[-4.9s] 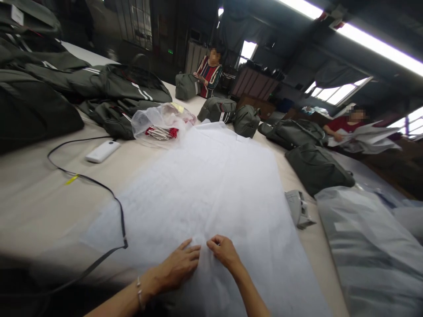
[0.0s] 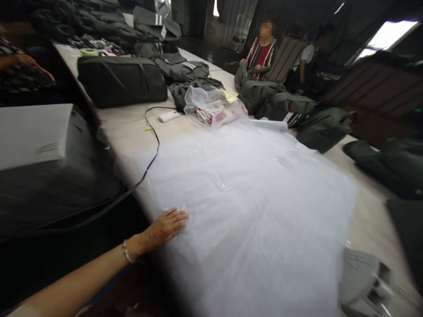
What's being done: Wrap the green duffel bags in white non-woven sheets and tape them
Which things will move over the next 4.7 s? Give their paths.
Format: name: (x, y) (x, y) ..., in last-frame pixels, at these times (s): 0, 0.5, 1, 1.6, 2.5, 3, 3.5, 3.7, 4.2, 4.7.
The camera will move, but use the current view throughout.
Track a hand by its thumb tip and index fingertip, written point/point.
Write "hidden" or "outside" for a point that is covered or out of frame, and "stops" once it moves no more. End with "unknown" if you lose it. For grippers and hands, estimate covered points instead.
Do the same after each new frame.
piece of clear tape: hidden hidden hidden (176, 223) (168, 219) (172, 211) (177, 217) (179, 222) (184, 223) hidden
left hand: (178, 228)/(184, 227) (176, 229)/(184, 227) (175, 230)/(184, 227) (179, 231)/(177, 222) (178, 233)/(174, 227) (176, 235)/(178, 219) (177, 234)/(180, 220) (177, 233)/(179, 221) (176, 233)/(176, 223) (185, 218)/(193, 203)

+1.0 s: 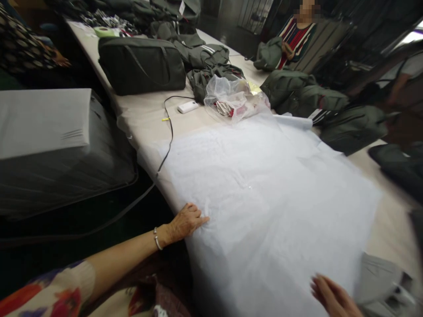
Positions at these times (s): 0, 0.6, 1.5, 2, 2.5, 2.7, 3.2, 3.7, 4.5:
white non-woven sheet: (271, 203) (271, 203) (271, 203) (271, 203) (271, 203) (271, 203) (271, 203) (271, 203) (283, 179)
piece of clear tape: hidden (204, 216) (199, 212) (200, 205) (204, 211) (205, 215) (208, 216) hidden hidden
left hand: (202, 222)/(209, 220) (204, 223)/(202, 214) (203, 225)/(200, 218) (202, 226)/(203, 212) (203, 225)/(205, 212) (203, 224)/(204, 213) (202, 224)/(201, 215) (211, 212)/(218, 198) (254, 187)/(259, 176)
right hand: (300, 270)/(303, 261) (203, 209)/(211, 211) (206, 196)/(212, 199) (204, 194)/(211, 196) (206, 205)/(213, 206) (207, 210)/(213, 211) (210, 213)/(215, 216) (241, 206)/(249, 204) (270, 180)/(278, 176)

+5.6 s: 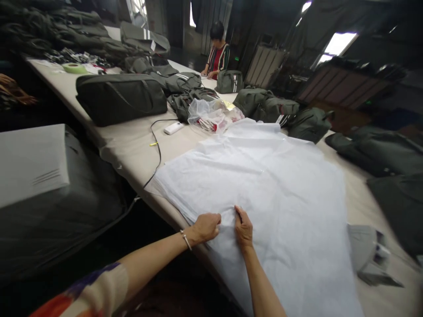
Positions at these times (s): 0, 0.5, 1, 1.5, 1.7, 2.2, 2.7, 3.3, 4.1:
left hand: (212, 229)/(218, 226) (228, 229)/(229, 218) (218, 229)/(224, 225) (223, 238)/(223, 234) (218, 249)/(218, 249) (217, 260)/(221, 246) (206, 261)/(210, 261) (207, 258)/(211, 254) (209, 287)/(210, 286)

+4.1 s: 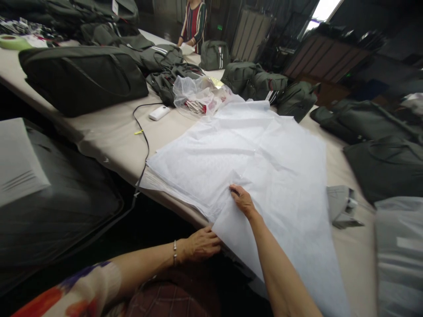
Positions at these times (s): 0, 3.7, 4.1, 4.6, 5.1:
white non-woven sheet: (255, 174) (278, 180) (272, 185) (257, 186) (252, 190)
left hand: (215, 254)/(216, 253) (217, 249)/(212, 239) (216, 245)/(214, 238) (215, 251)/(217, 244) (214, 252)/(216, 243)
right hand: (232, 194)/(228, 188) (297, 225)/(291, 217) (211, 250)/(208, 242) (210, 243)/(215, 236) (216, 241)/(221, 239)

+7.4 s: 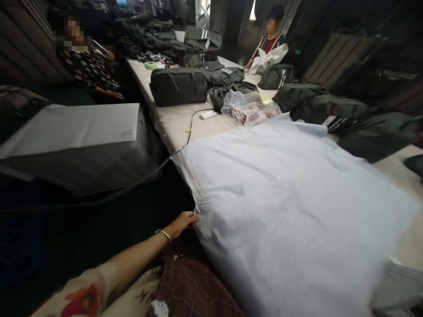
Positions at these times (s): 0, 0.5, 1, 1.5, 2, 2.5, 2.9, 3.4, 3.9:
white non-woven sheet: (291, 203) (286, 196) (273, 193) (267, 188) (266, 186) (264, 179) (261, 177) (259, 178) (261, 181)
left hand: (201, 216)/(200, 219) (194, 207)/(197, 216) (196, 203)/(197, 213) (200, 203)/(202, 200) (196, 199)/(197, 199) (185, 182)/(184, 183) (179, 167)/(177, 169) (176, 162)/(175, 165) (180, 178)/(182, 182)

